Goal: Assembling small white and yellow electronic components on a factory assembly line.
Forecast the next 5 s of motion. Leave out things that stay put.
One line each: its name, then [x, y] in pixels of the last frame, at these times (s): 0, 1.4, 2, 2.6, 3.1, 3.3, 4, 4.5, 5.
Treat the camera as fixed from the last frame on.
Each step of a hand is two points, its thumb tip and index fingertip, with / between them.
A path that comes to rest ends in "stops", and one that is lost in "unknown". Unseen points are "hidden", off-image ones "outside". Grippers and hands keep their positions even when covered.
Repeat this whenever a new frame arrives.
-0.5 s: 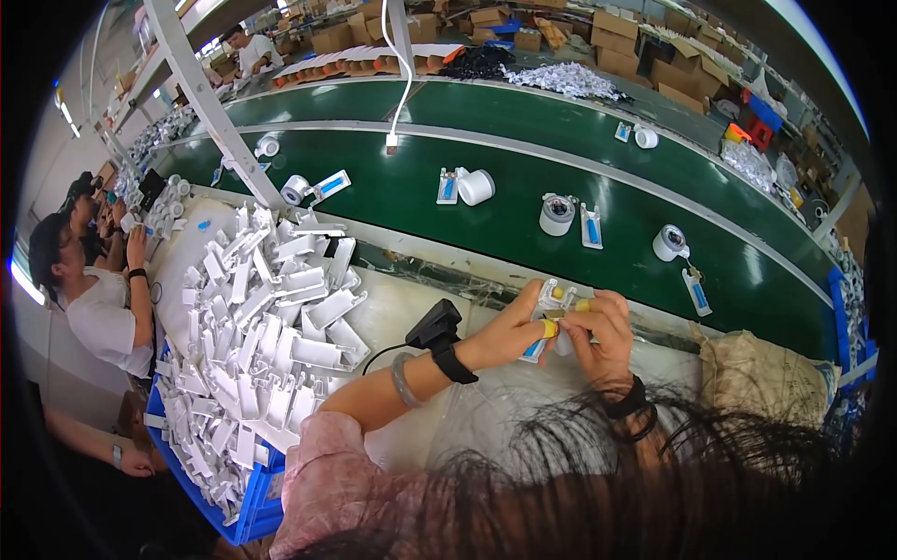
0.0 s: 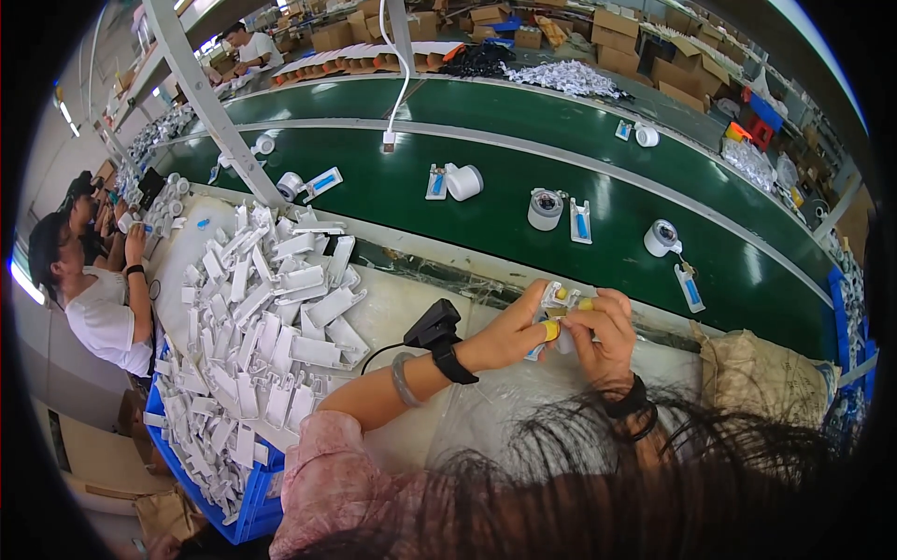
white mini fan assembly with blue battery: [554, 311] [551, 312] [554, 314] [548, 316] [559, 332] [585, 314] [678, 281] stops
white mini fan assembly with blue battery: [555, 211] [555, 211] [555, 211] [555, 211] [555, 211] [555, 211] [476, 185] [568, 314] [566, 325]
left hand: [551, 328]/[562, 297] [551, 331]/[562, 301] [555, 331]/[560, 300] [550, 322]/[558, 301] [554, 296]/[563, 293] [527, 239]/[521, 231] [513, 219]/[491, 196] [548, 328]/[559, 302] [558, 347]/[561, 324]
right hand: [567, 325]/[571, 316] [568, 325]/[570, 320] [567, 325]/[572, 320] [564, 326]/[569, 323] [571, 316]/[577, 309] [595, 295]/[603, 293] [654, 278]/[660, 266] [570, 332]/[566, 288] [577, 327]/[565, 313]

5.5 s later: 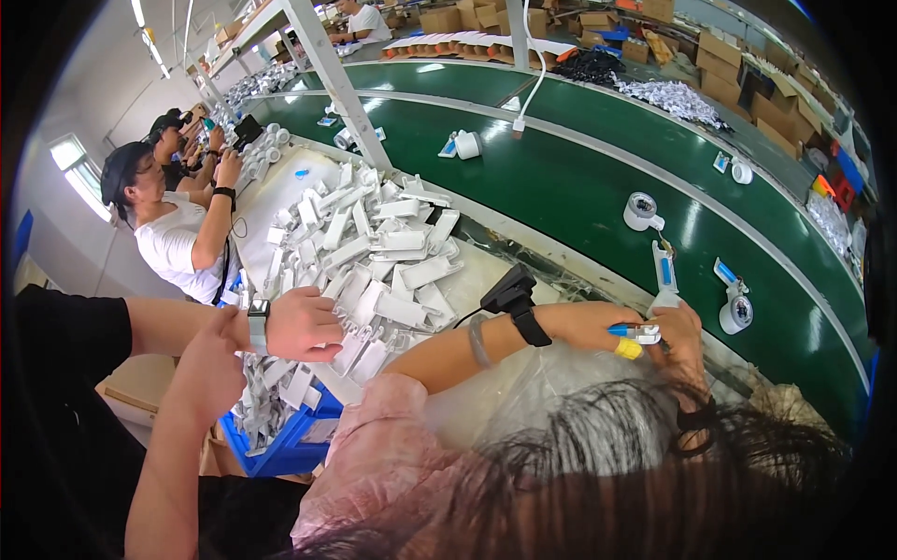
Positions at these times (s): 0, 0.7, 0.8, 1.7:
white mini fan assembly with blue battery: [650, 326] [723, 313] [709, 316] [696, 340]
left hand: [633, 356]/[636, 335] [642, 297]/[647, 325] [632, 281]/[647, 308] [683, 349]/[677, 350]
right hand: [651, 341]/[647, 330] [673, 335]/[673, 305] [681, 319]/[692, 285] [585, 379]/[574, 345]

